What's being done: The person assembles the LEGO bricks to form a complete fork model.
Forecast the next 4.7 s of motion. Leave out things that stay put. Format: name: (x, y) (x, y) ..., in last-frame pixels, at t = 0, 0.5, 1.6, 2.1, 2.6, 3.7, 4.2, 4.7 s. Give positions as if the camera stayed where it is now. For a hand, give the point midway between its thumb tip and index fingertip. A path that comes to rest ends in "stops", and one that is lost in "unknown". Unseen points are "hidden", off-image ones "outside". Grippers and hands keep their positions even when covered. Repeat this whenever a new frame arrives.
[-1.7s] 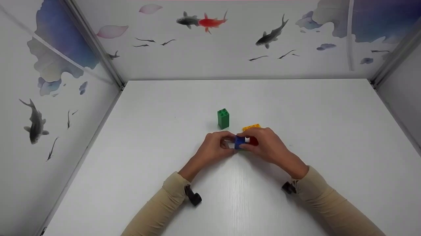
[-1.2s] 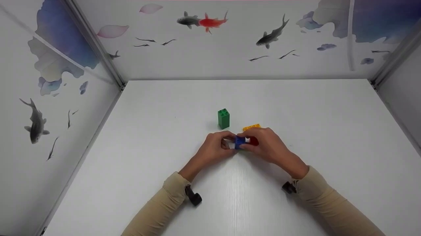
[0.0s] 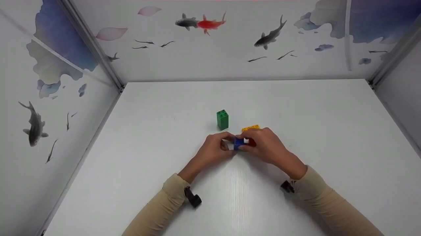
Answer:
blue square LEGO brick: (239, 144) (239, 144) (239, 143) (239, 143) (239, 144) (254, 122) (255, 122) (251, 125)
lime LEGO plate with red and blue bricks: (252, 144) (252, 144) (252, 144) (252, 144) (253, 146) (269, 126) (269, 126) (265, 129)
yellow flat LEGO plate: (250, 128) (250, 128) (250, 128) (250, 128) (250, 128) (252, 131) (257, 134) (253, 142)
left hand: (239, 146) (240, 147) (239, 148) (239, 148) (239, 148) (252, 132) (253, 135) (250, 142)
right hand: (242, 144) (242, 146) (254, 144) (264, 148) (268, 148) (283, 130) (284, 130) (280, 133)

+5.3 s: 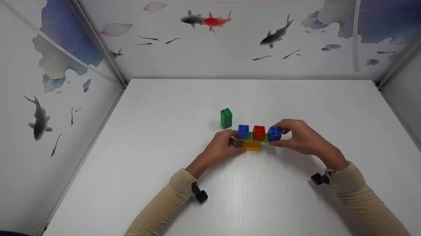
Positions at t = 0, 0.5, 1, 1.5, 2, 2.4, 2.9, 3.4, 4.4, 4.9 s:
blue square LEGO brick: (243, 132) (240, 134) (240, 136) stops
lime LEGO plate with red and blue bricks: (259, 136) (256, 138) (255, 140) stops
right hand: (273, 140) (271, 142) (270, 143) (269, 146) stops

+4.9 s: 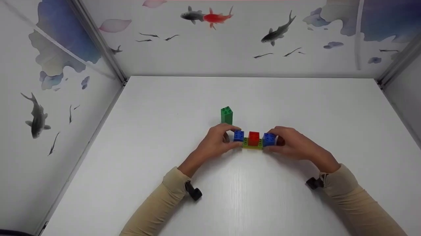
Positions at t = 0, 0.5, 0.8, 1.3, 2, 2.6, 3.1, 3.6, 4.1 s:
blue square LEGO brick: (239, 137) (239, 137) (239, 137) (239, 137) (237, 130) (240, 120) (239, 121) (240, 120) (241, 118)
lime LEGO plate with red and blue bricks: (253, 142) (253, 141) (253, 141) (253, 141) (252, 134) (256, 125) stops
yellow flat LEGO plate: (252, 147) (252, 147) (252, 147) (252, 147) (251, 140) (253, 132) stops
tall green LEGO brick: (226, 116) (226, 116) (226, 116) (226, 117) (229, 119) (243, 134) (253, 140) stops
left hand: (244, 138) (230, 113) (228, 113) (229, 114) (232, 117) (243, 127) (252, 136) (246, 126) (242, 121)
right hand: (269, 145) (268, 146) (268, 146) (268, 146) (268, 139) (272, 131) (272, 130) stops

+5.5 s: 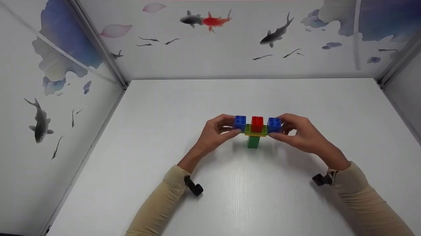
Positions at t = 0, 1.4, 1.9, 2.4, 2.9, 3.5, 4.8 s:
blue square LEGO brick: (240, 123) (240, 123) (239, 124) (240, 124) (240, 124) (241, 120) (249, 119)
yellow flat LEGO plate: (255, 135) (255, 135) (255, 136) (255, 135) (255, 136) (257, 131) (263, 129)
tall green LEGO brick: (253, 142) (253, 142) (253, 142) (253, 142) (254, 142) (257, 139) (263, 143)
left hand: (242, 126) (241, 127) (241, 128) (241, 128) (241, 128) (242, 124) (250, 122)
right hand: (274, 131) (274, 132) (274, 132) (274, 133) (274, 132) (276, 125) (280, 119)

